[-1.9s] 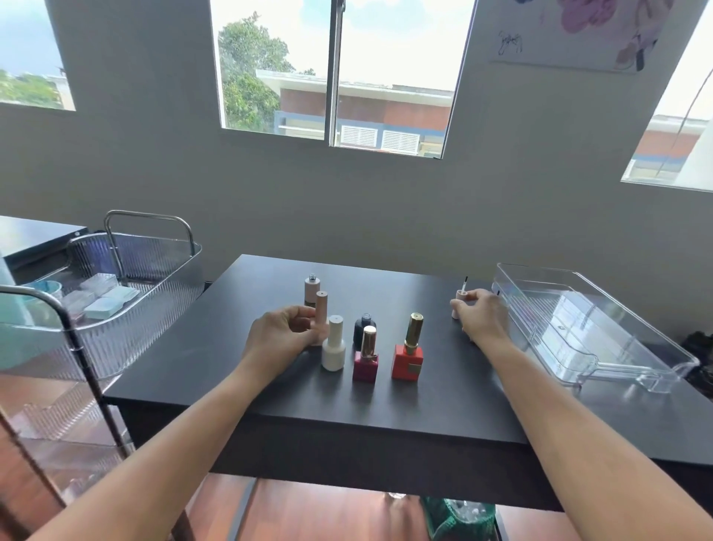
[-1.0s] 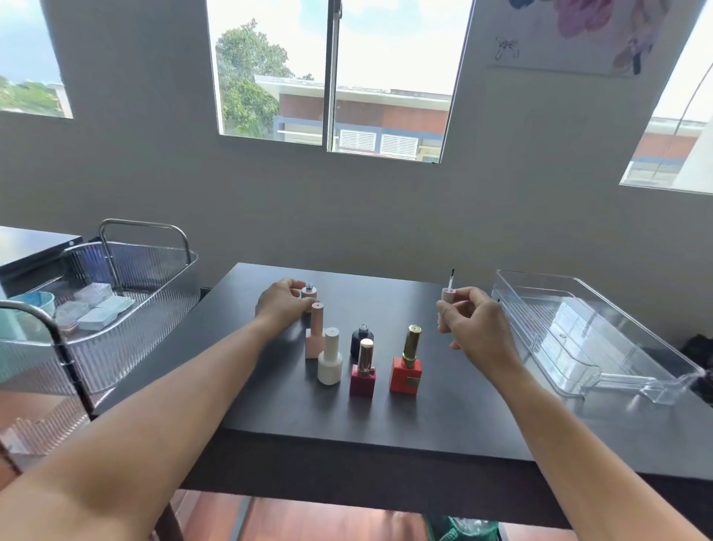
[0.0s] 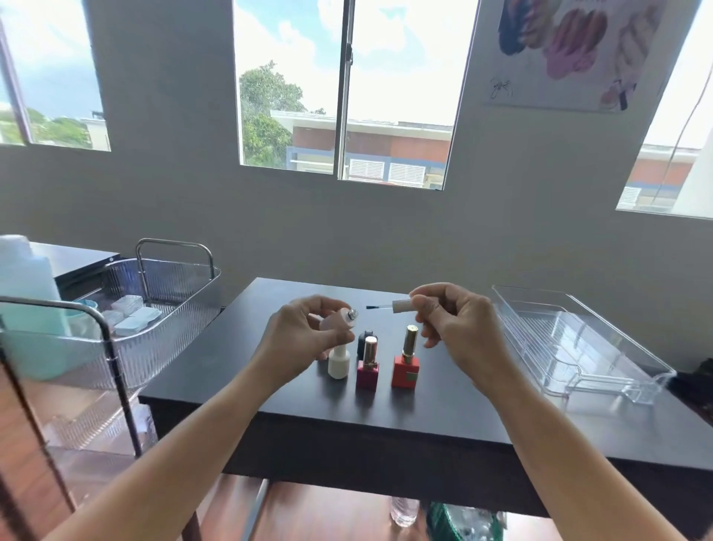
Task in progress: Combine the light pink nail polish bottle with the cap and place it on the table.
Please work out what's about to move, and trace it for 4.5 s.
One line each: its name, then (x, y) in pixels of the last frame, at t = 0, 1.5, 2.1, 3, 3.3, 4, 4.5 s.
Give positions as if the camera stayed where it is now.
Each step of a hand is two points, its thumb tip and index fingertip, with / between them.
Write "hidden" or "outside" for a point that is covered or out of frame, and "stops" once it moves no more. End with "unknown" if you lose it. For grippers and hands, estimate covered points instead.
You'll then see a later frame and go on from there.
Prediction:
light pink nail polish bottle: (338, 321) (352, 331) (364, 330) (361, 332) (359, 332) (356, 326) (351, 322)
light pink brush cap: (408, 305) (386, 325) (404, 325) (399, 326) (397, 326) (393, 321) (391, 320)
left hand: (354, 335)/(348, 310) (370, 346)/(365, 323) (383, 342)/(378, 321) (380, 347)/(373, 321) (379, 346)/(372, 319) (373, 340)/(369, 314) (370, 337)/(368, 304)
right hand: (416, 298)/(411, 299) (398, 314)/(400, 323) (401, 333)/(396, 318) (418, 298)/(404, 338) (410, 315)/(410, 326) (408, 317)/(409, 320) (395, 320)/(401, 314)

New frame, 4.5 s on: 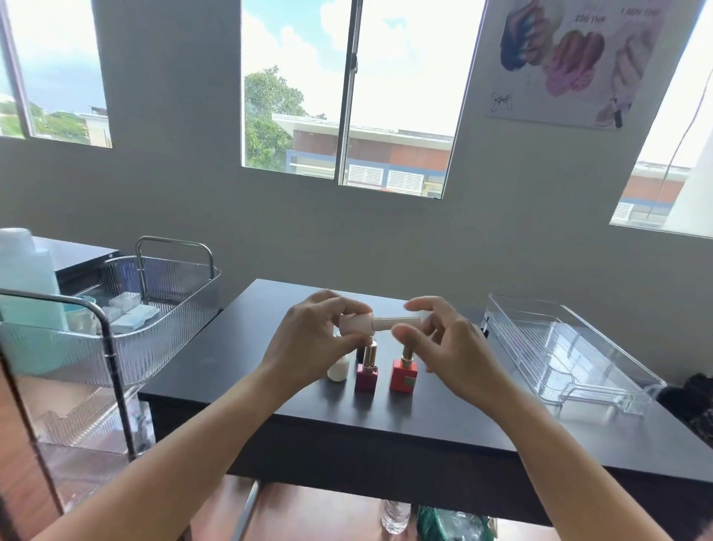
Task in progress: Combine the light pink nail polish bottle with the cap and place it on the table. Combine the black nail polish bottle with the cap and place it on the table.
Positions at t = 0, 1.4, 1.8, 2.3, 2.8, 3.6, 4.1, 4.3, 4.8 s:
light pink nail polish bottle: (354, 325) (332, 318) (314, 352) (316, 361) (315, 359) (316, 365) stops
light pink brush cap: (393, 323) (368, 305) (317, 322) (316, 332) (315, 331) (315, 345) (315, 345) (315, 345) hidden
black nail polish bottle: (361, 352) (361, 352) (361, 352) (361, 352) (361, 352) (361, 352) (375, 344) (384, 304) (383, 305)
black brush cap: (485, 330) (485, 330) (485, 330) (485, 330) (476, 335) (478, 324) (503, 326) (507, 311) (473, 299)
left hand: (371, 340)/(371, 308) (353, 332)/(345, 307) (329, 349)/(312, 340) (322, 360)/(315, 349) (322, 360)/(315, 347) (373, 333)/(370, 311) (378, 346)/(369, 338) (385, 313)/(380, 299) (387, 318)/(394, 296)
right hand: (397, 324)/(403, 318) (395, 315)/(396, 305) (455, 340)/(456, 345) (474, 339)/(490, 337) (476, 339)/(472, 345) (461, 327)/(466, 324) (467, 328)/(470, 325) (472, 316)/(464, 307) (434, 299)/(436, 293)

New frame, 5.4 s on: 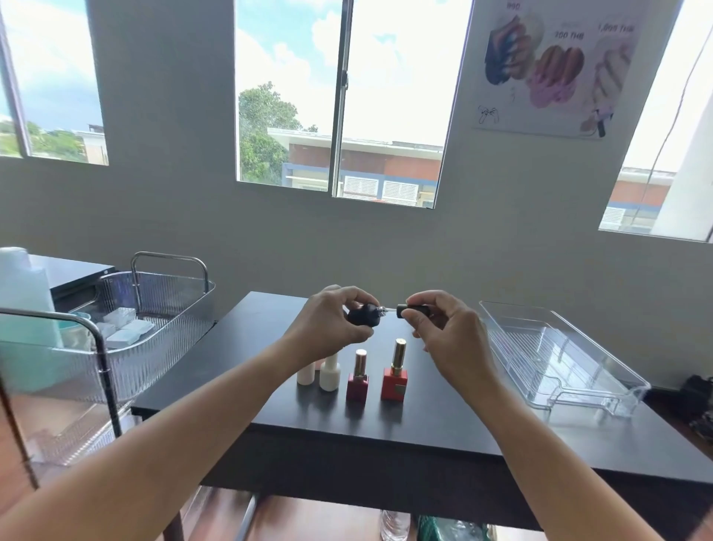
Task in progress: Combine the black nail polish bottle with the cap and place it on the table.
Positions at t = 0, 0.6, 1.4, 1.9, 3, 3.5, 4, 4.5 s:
black nail polish bottle: (364, 316) (369, 319) (365, 324) (365, 328) (367, 326) (365, 325) (365, 326) (365, 333)
black brush cap: (412, 311) (400, 314) (391, 322) (395, 326) (392, 326) (392, 324) (397, 323) (391, 331)
left hand: (369, 331)/(379, 308) (378, 335)/(387, 309) (374, 343)/(383, 314) (374, 346)/(383, 318) (375, 346)/(383, 315) (376, 346)/(383, 314) (375, 348)/(383, 316) (373, 352)/(377, 324)
right hand: (406, 312)/(408, 303) (406, 322)/(405, 306) (399, 308)/(390, 329) (403, 302)/(406, 355) (401, 314)/(406, 340) (399, 323)/(404, 328) (394, 327)/(393, 312) (393, 333)/(391, 324)

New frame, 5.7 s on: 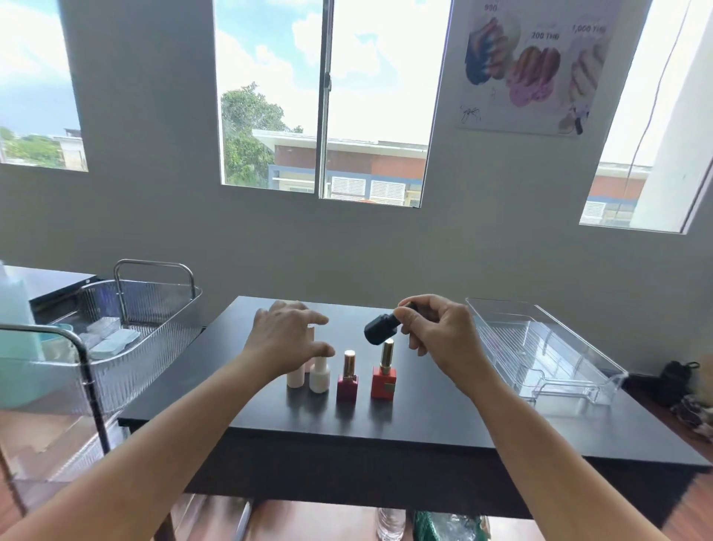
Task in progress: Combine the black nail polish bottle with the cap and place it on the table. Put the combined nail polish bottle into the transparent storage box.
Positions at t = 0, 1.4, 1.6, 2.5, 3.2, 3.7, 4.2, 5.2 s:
black nail polish bottle: (380, 329) (533, 308) (533, 315) (494, 318) stops
black brush cap: (408, 313) (548, 294) (543, 297) (498, 304) stops
white nail polish bottle: (320, 375) (486, 283) (500, 285) (483, 309) stops
dark red nail polish bottle: (346, 383) (346, 383) (346, 383) (346, 383) (346, 383) (346, 383) (346, 383) (429, 343)
orange-red nail polish bottle with gold cap: (383, 378) (383, 378) (383, 378) (383, 378) (383, 378) (383, 378) (383, 378) (469, 335)
left hand: (336, 344)/(326, 314) (478, 277)/(477, 272) (491, 280)/(493, 278) (486, 304)/(485, 296) (478, 279)/(477, 281) (405, 287)/(403, 289) (358, 360)/(355, 342) (431, 319)/(431, 315)
right hand: (398, 310)/(398, 310) (544, 287)/(543, 288) (536, 298)/(535, 297) (495, 301)/(494, 304) (509, 286)/(504, 286) (472, 298)/(469, 304) (390, 344)/(395, 325) (480, 304)/(479, 304)

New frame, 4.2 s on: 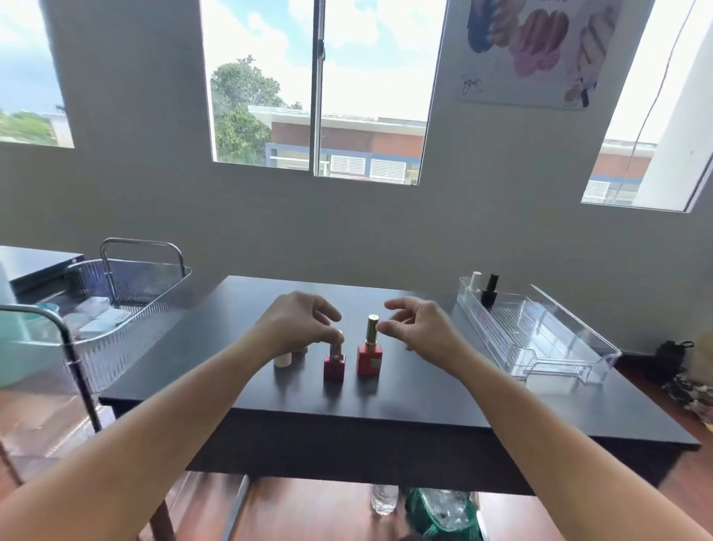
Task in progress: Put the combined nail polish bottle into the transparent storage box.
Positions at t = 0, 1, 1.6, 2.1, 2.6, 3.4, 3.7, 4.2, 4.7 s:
dark red nail polish bottle: (334, 364) (418, 322) (516, 282) (507, 292) stops
orange-red nail polish bottle with gold cap: (369, 354) (458, 314) (547, 288) (528, 297) (522, 297) stops
nude nail polish bottle: (300, 350) (300, 350) (300, 350) (300, 350) (300, 350) (300, 350) (300, 350) (300, 350) (296, 333)
left hand: (344, 339)/(341, 321) (420, 298)/(420, 293) (527, 265)/(522, 263) (519, 277)/(512, 274) (516, 279)/(506, 276) (499, 252)/(498, 253) (456, 264)/(456, 265) (290, 294)/(291, 285) (290, 323)/(283, 317)
right hand: (377, 324)/(384, 304) (471, 282)/(470, 282) (555, 263)/(554, 266) (532, 276)/(533, 276) (524, 278)/(524, 279) (532, 254)/(530, 250) (492, 266)/(486, 264) (355, 302)/(350, 302) (298, 313)/(297, 301)

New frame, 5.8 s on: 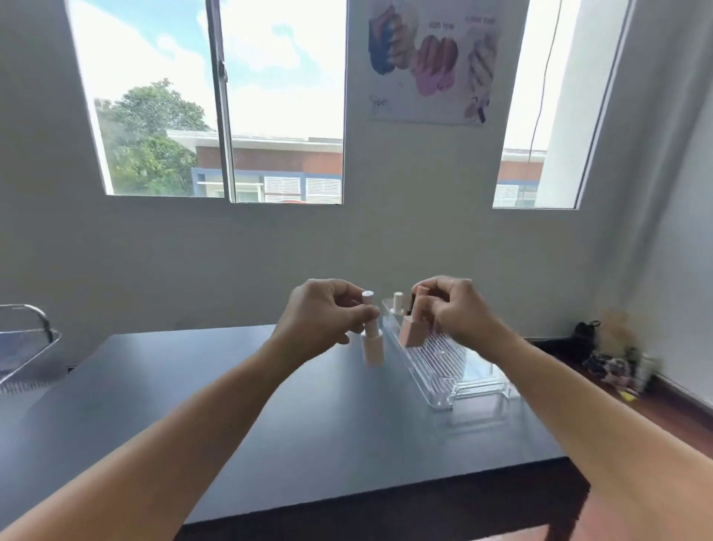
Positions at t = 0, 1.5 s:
light pink nail polish bottle: (373, 349) (437, 321)
light pink brush cap: (370, 312) (437, 302)
nude nail polish bottle: (414, 326) (453, 319)
left hand: (374, 312)/(369, 304) (442, 303)/(439, 298)
right hand: (424, 303)/(412, 298) (454, 311)/(449, 299)

